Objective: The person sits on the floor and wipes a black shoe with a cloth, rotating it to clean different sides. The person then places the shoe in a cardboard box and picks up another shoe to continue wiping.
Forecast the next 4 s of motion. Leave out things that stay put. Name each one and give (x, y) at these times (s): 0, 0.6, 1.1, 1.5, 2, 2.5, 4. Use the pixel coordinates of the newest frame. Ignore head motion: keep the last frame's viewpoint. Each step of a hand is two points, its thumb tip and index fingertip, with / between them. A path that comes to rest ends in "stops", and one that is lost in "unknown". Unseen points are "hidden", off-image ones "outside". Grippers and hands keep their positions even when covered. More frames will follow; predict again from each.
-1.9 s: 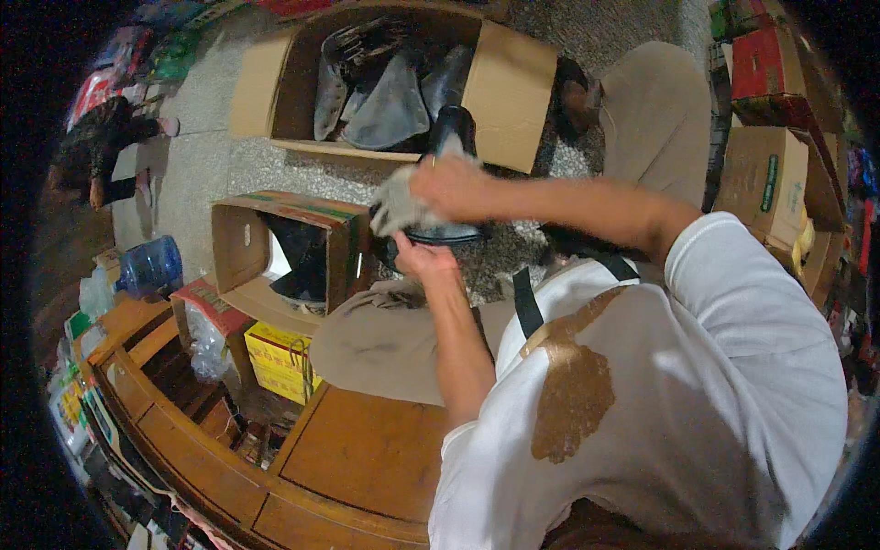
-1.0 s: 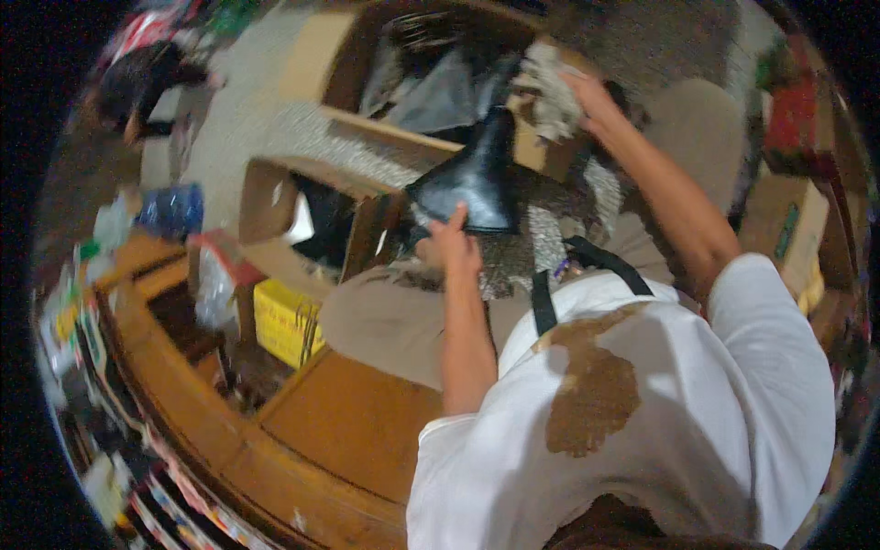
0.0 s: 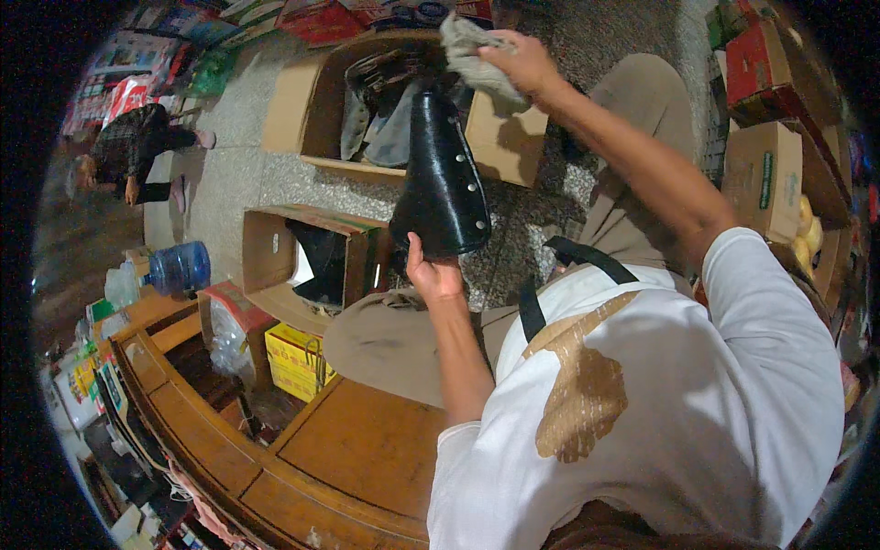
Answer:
glossy black bicycle saddle: hidden (419, 164) (398, 156) (388, 175) (383, 183) (441, 157) (434, 190)
gray wiping cloth: (477, 58) (461, 208) (418, 240) (515, 187) (436, 176) (416, 217) (483, 227)
right hand: (477, 54)/(479, 39) (491, 229)/(481, 205) (465, 251)/(437, 230) (535, 180)/(521, 153) (468, 196)/(455, 153) (456, 243)/(431, 217) (520, 242)/(508, 226)

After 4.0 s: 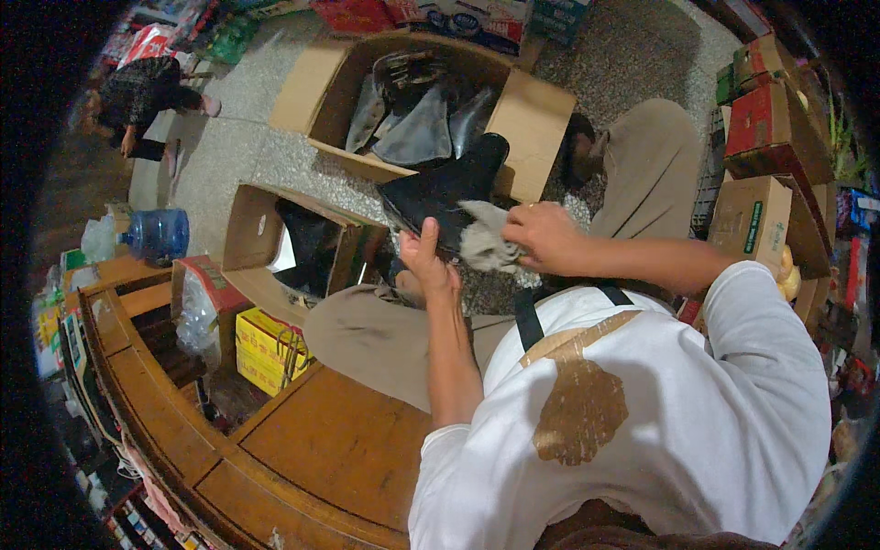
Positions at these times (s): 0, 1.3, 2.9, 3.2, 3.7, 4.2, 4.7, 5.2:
glossy black bicycle saddle: (447, 192) (504, 179) (446, 191) (449, 196) (438, 187) (455, 166) (416, 196) (434, 200)
gray wiping cloth: (488, 236) (429, 190) (488, 69) (457, 93) (442, 195) (437, 207) (470, 120) (442, 133)
left hand: (426, 221)/(422, 213) (448, 231)/(431, 203) (419, 230)/(404, 195) (413, 227)/(402, 202) (388, 226)/(397, 207) (390, 225)/(400, 210) (369, 242)/(381, 216) (383, 229)/(399, 203)
right hand: (521, 256)/(512, 238) (430, 204)/(413, 189) (503, 64)/(482, 32) (470, 107)/(453, 82) (470, 222)/(454, 205) (448, 250)/(438, 239) (490, 147)/(478, 118) (479, 155)/(455, 143)

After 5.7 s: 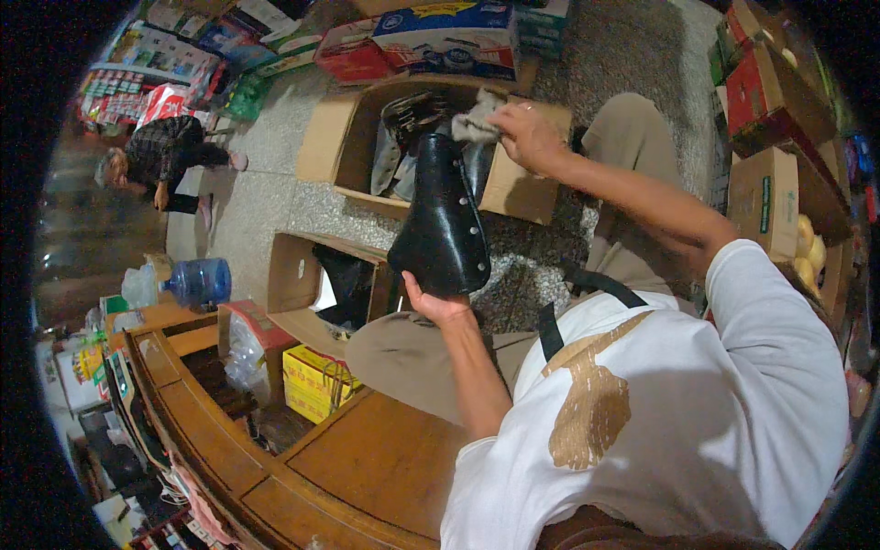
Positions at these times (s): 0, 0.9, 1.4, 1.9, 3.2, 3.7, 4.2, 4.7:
glossy black bicycle saddle: (440, 227) (479, 211) (453, 233) (456, 230) (457, 235) (488, 245) (471, 245) (436, 233)
gray wiping cloth: (478, 120) (425, 249) (512, 164) (531, 160) (525, 172) (424, 224) (427, 205) (463, 120)
left hand: (403, 271)/(412, 246) (450, 255)/(434, 243) (441, 257)/(430, 249) (443, 256)/(432, 249) (444, 256)/(432, 249) (462, 247)/(446, 236) (461, 256)/(443, 244) (422, 272)/(405, 247)
right hand: (499, 146)/(483, 132) (464, 255)/(438, 251) (516, 160)/(508, 144) (527, 150)/(524, 139) (517, 159)/(519, 144) (459, 227)/(438, 210) (454, 207)/(436, 190) (484, 139)/(469, 117)

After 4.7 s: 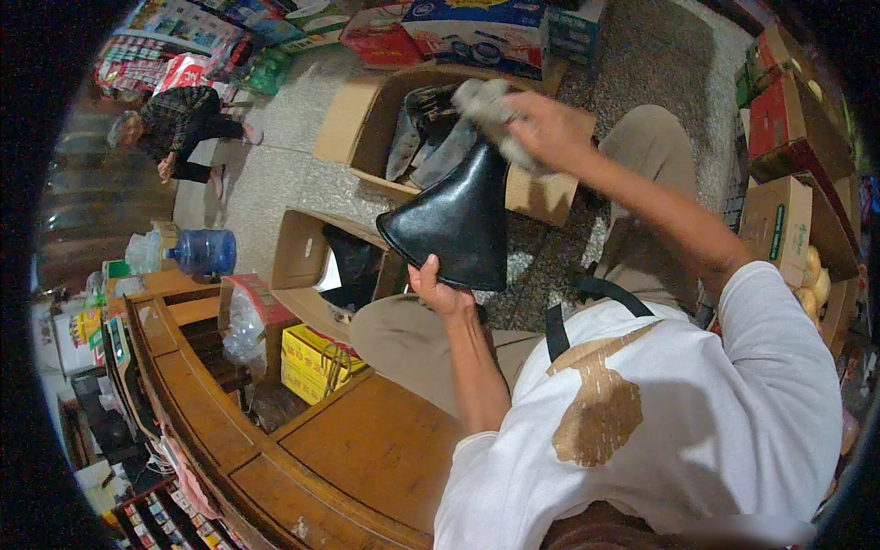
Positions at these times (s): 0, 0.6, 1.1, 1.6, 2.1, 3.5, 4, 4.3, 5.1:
glossy black bicycle saddle: (454, 224) (442, 230) (436, 221) (319, 251) (266, 280) (310, 278) stops
gray wiping cloth: (492, 115) (507, 198) (494, 240) (519, 137) (526, 147) (540, 152) (534, 151) (531, 151) (472, 262)
left hand: (436, 261)/(421, 234) (421, 264)/(412, 251) (407, 266)/(411, 245) (302, 309)/(301, 280) (247, 314)/(246, 304) (301, 280)/(292, 286) (309, 281)/(298, 282) (303, 275)/(292, 280) (460, 249)/(478, 229)
right hand: (511, 136)/(499, 113) (540, 202)/(517, 187) (537, 253)/(501, 249) (521, 128)/(511, 117) (523, 133)/(516, 123) (532, 134)/(539, 131) (525, 133)/(534, 130) (525, 137)/(530, 132) (499, 258)/(477, 244)

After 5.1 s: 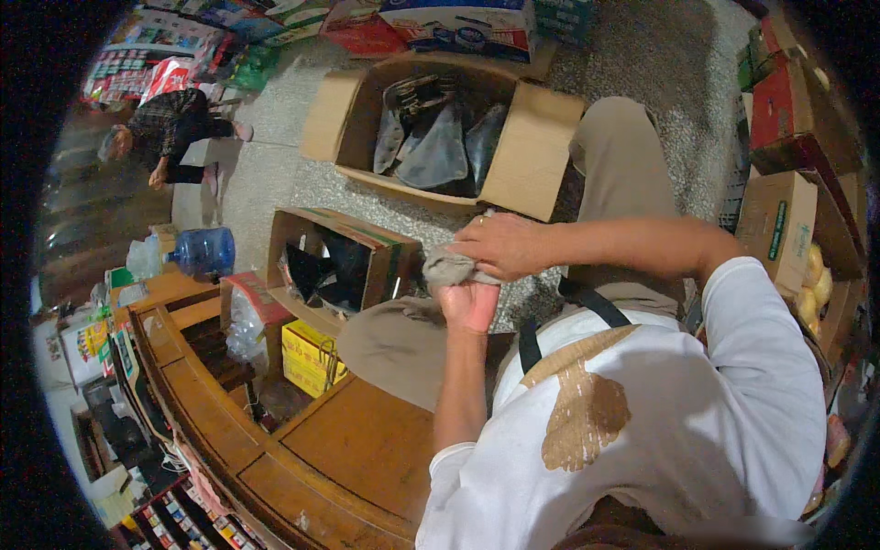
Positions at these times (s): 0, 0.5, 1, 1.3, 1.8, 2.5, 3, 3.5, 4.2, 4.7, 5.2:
dusty black bicycle saddle: (437, 153) (437, 153) (437, 153) (438, 155) (432, 146) (430, 142) (431, 144) (472, 219) (484, 222) (484, 215) (483, 206)
gray wiping cloth: (451, 267) (513, 127) (500, 102) (504, 97) (502, 98) (502, 102) (504, 88) (503, 130) (477, 195) (506, 151) (519, 120)
left hand: (441, 252)/(459, 230) (427, 219)/(437, 214) (436, 180)/(443, 183) (433, 176)/(438, 179) (414, 169)/(427, 178) (421, 153)/(430, 164) (420, 164)/(424, 168) (474, 253)/(467, 238) (490, 246)/(482, 231) (485, 244)/(482, 229) (468, 239)/(476, 228)
right hand: (478, 262)/(457, 248) (506, 117)/(504, 111) (497, 84)/(499, 77) (502, 75)/(499, 74) (497, 77)/(496, 76) (501, 81)/(497, 82) (499, 73)/(498, 75) (494, 117)/(498, 105) (508, 192)/(500, 186) (520, 173)/(510, 163) (529, 124)/(526, 108)

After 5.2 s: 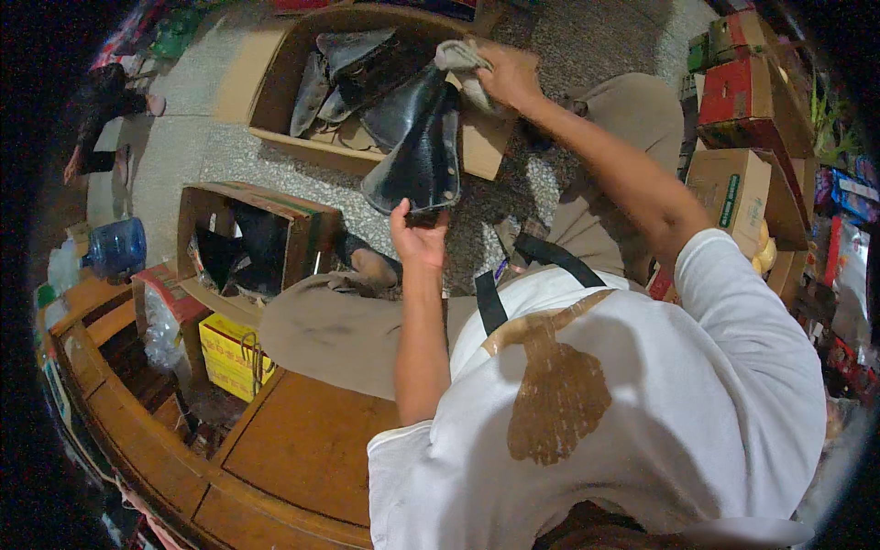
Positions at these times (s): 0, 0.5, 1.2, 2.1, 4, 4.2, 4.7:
dusty black bicycle saddle: (421, 162) (418, 164) (414, 157) (410, 158) (423, 151) (398, 164) (411, 158)
gray wiping cloth: (465, 70) (425, 120) (422, 82) (413, 183) (370, 184) (365, 201) (357, 181)
left hand: (402, 201)/(409, 189) (399, 204)/(417, 185) (392, 203)/(407, 185) (404, 196)/(416, 180) (381, 199)/(410, 185) (365, 214)/(387, 193) (370, 207)/(385, 193)
right hand: (477, 75)/(474, 58) (450, 148)/(431, 128) (443, 98)/(421, 84) (448, 203)/(425, 181) (415, 193)/(420, 189) (401, 211)/(407, 207) (389, 191)/(379, 186)

